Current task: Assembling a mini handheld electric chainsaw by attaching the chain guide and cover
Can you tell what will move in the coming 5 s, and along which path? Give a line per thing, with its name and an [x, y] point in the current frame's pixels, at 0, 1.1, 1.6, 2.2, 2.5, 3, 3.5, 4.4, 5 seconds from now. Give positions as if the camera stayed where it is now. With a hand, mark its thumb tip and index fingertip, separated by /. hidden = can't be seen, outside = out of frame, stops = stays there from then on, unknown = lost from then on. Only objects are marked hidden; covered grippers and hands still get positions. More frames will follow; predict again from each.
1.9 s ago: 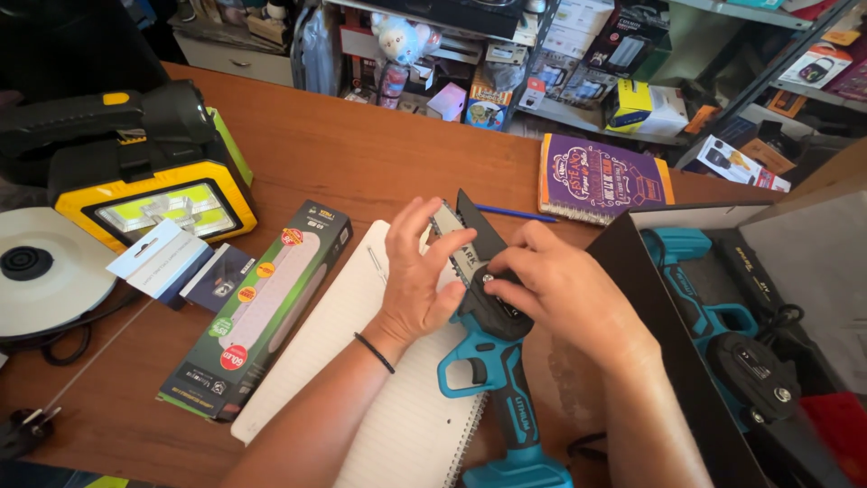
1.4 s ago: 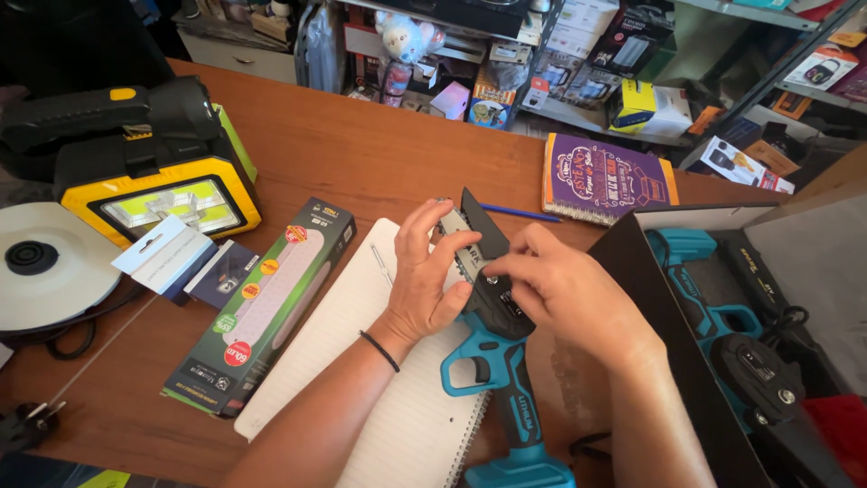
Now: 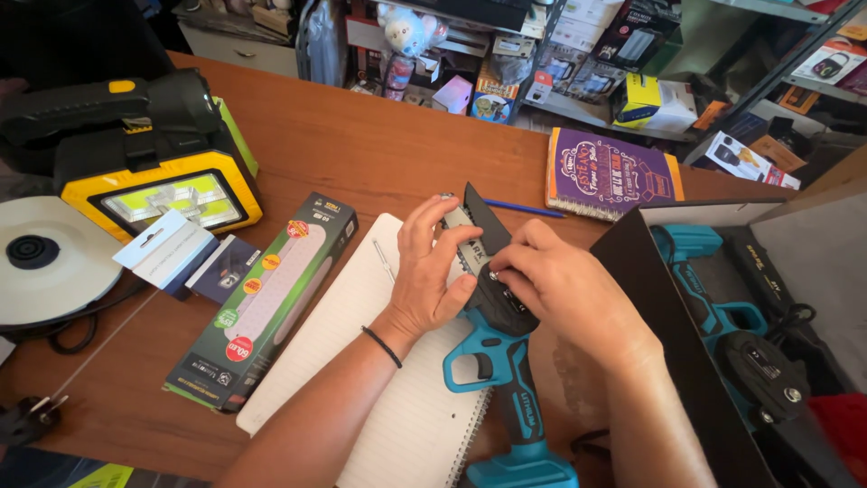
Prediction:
left hand: [476, 282]/[479, 232] [481, 289]/[483, 235] [481, 287]/[482, 233] [480, 287]/[482, 234] [480, 289]/[483, 234] [477, 277]/[482, 234] [478, 277]/[481, 234] [476, 273]/[467, 215] [447, 234]/[442, 199]

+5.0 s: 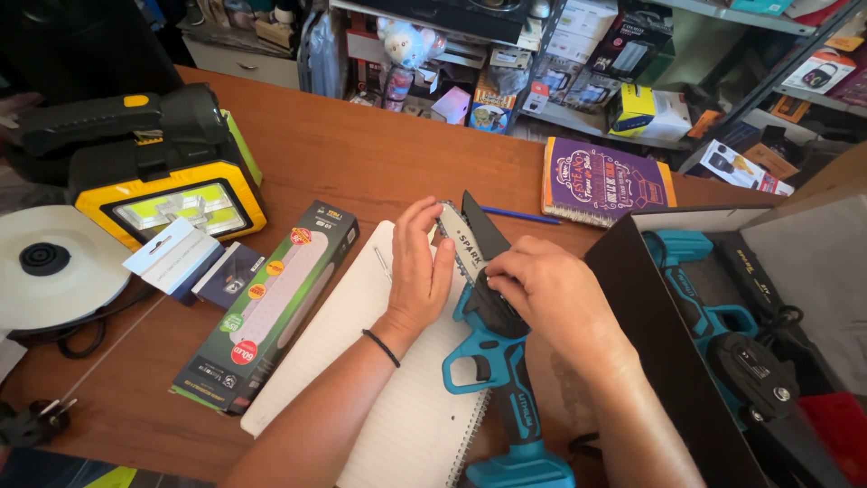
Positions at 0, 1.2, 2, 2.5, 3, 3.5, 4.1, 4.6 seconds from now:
small silver wrench: hidden hidden [421, 258] [423, 196] [527, 253] [546, 279] stops
left hand: [447, 240]/[442, 207] [444, 237]/[441, 206] [422, 281]/[402, 275] [422, 220]/[412, 219] [485, 269]/[483, 254] [486, 306]/[480, 267] [491, 307]/[487, 279] [491, 308]/[487, 278]
right hand: [496, 277]/[495, 272] [506, 262]/[506, 241] [574, 241]/[590, 213] [543, 249]/[553, 214] [556, 219]/[543, 228] [590, 268]/[577, 267] [583, 273]/[573, 271] [588, 275]/[576, 271]

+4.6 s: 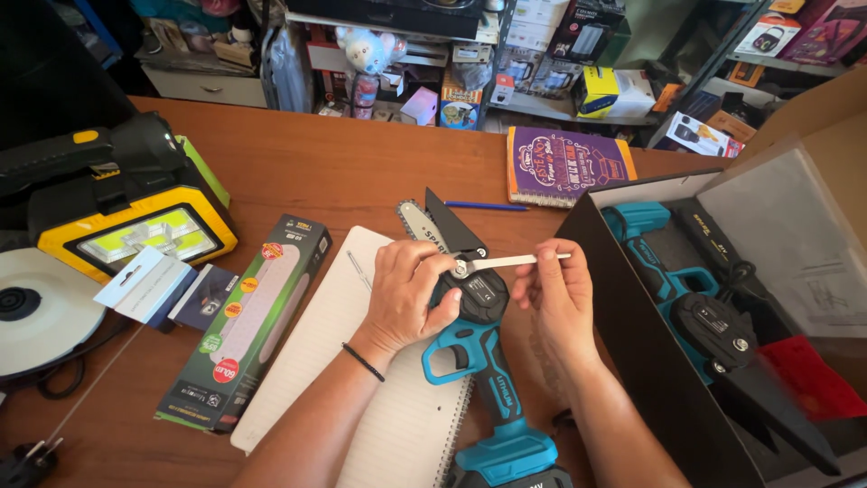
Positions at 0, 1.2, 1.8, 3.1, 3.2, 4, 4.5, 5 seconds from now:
small silver wrench: [511, 262] [511, 268] [507, 286] [483, 312] [483, 313] [492, 307] [482, 310] [470, 312]
left hand: [460, 293]/[454, 266] [460, 287]/[452, 267] [460, 286]/[454, 265] [466, 307]/[433, 231] [462, 306]/[411, 216] [477, 339]/[481, 272] [479, 336]/[479, 276] [475, 323]/[478, 278]
right hand: [550, 251]/[540, 249] [538, 267]/[536, 262] [528, 310]/[527, 299] [490, 332]/[492, 339] [490, 331]/[492, 339] [490, 326]/[493, 318] [477, 325]/[483, 329] [460, 329]/[484, 348]

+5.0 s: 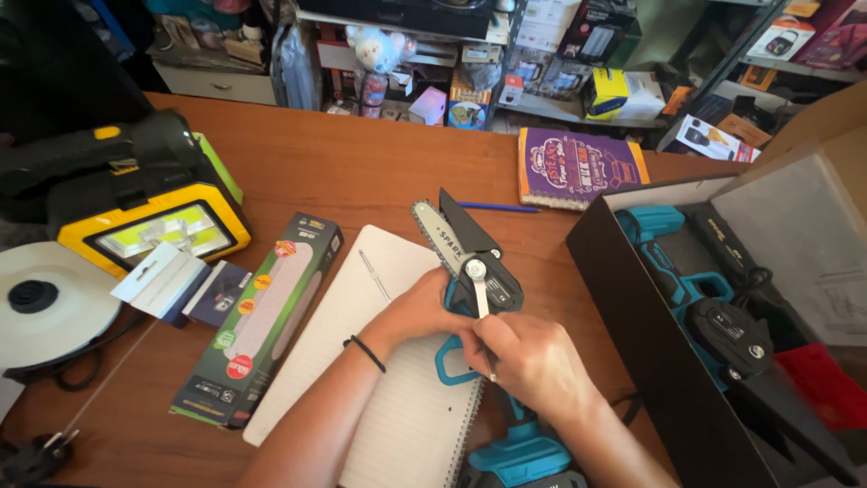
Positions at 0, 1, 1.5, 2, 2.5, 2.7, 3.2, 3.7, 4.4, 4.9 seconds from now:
small silver wrench: [482, 310] [504, 302] [513, 291] [514, 277] [510, 290] [502, 290] [490, 299] [473, 293] [474, 297] [434, 308]
left hand: [486, 322]/[489, 276] [488, 339]/[482, 273] [489, 339]/[479, 275] [492, 339]/[483, 274] [497, 338]/[483, 271] [498, 338]/[482, 275] [499, 340]/[480, 279] [494, 339]/[477, 277] [490, 338]/[478, 277] [487, 332]/[485, 286]
right hand: [471, 328]/[496, 347] [513, 328]/[512, 315] [534, 316]/[523, 305] [527, 287]/[520, 285] [516, 305]/[517, 303] [509, 310]/[513, 306] [503, 325]/[491, 303] [506, 327]/[471, 302] [494, 316]/[474, 310] [454, 303]/[449, 291]

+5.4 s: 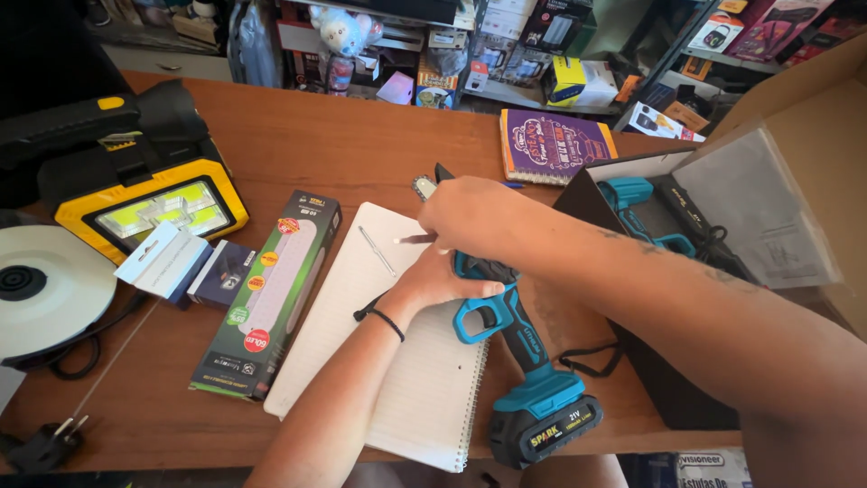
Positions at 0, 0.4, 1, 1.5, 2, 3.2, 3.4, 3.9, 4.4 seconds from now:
small silver wrench: [428, 239] [417, 220] [443, 201] [463, 193] [477, 191] [523, 226] [525, 234] [528, 244] [524, 261]
right hand: [441, 245]/[441, 239] [436, 239]/[437, 229] [442, 219]/[445, 214] [454, 209]/[465, 205] [469, 193]/[479, 200] [513, 212]/[520, 232] [523, 222]/[521, 244] [537, 239]/[540, 250] [533, 276]/[538, 263]

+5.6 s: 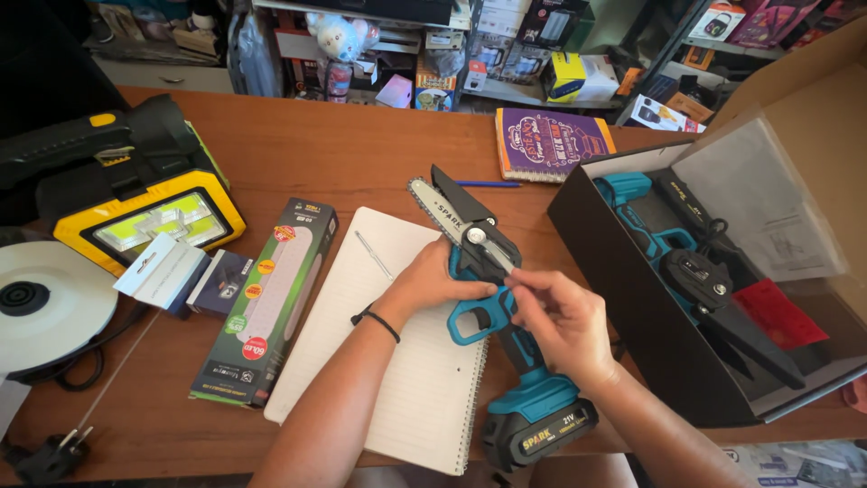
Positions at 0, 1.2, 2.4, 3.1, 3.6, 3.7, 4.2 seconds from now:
teal and black mini chainsaw: [496, 290] [488, 304] [510, 304] [506, 297] [611, 270] [609, 267] [604, 263]
small silver wrench: [507, 266] [522, 223] [535, 219] [513, 250] [680, 268] [678, 274] [669, 278]
left hand: [501, 295]/[474, 243] [469, 279]/[454, 243] [479, 328]/[461, 326] [519, 322]/[484, 336] [586, 327]/[535, 295] [581, 317]/[527, 282] [607, 313]/[564, 283]
right hand: [517, 291]/[512, 273] [525, 247]/[520, 243] [520, 239]/[531, 255] [481, 289]/[517, 279] [606, 279]/[636, 262] [596, 277]/[639, 261] [581, 278]/[630, 260]

